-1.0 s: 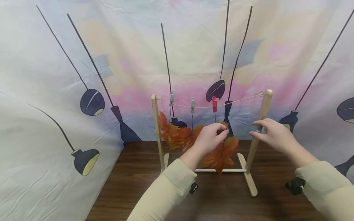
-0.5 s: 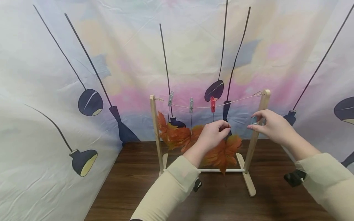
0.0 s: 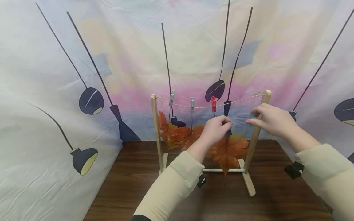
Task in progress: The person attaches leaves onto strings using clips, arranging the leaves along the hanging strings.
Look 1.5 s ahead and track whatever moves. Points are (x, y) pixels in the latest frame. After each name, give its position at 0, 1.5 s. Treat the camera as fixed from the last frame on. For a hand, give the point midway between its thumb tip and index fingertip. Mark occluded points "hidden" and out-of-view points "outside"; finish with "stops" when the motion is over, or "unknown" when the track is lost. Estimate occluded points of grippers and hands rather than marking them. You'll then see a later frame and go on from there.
orange maple leaf: (228, 152) (235, 142)
light blue clothespin: (255, 116) (252, 95)
left hand: (228, 124) (235, 110)
right hand: (244, 119) (245, 91)

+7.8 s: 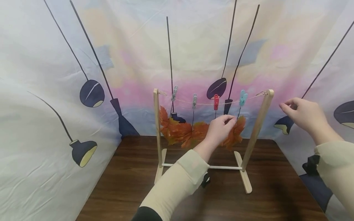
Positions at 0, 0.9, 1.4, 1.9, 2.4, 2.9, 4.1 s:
left hand: (232, 119) (222, 146) (208, 156) (199, 162) (190, 168) (173, 174) (144, 175)
right hand: (279, 106) (278, 140) (274, 156) (270, 171) (266, 183) (266, 189) (259, 189)

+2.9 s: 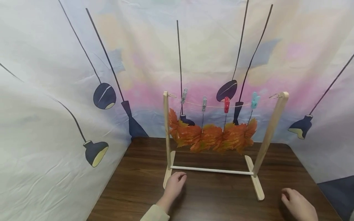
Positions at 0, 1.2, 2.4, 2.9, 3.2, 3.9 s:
left hand: (182, 176) (152, 176) (152, 182) (157, 184) (156, 181) (155, 179)
right hand: (279, 196) (272, 196) (267, 201) (266, 202) stops

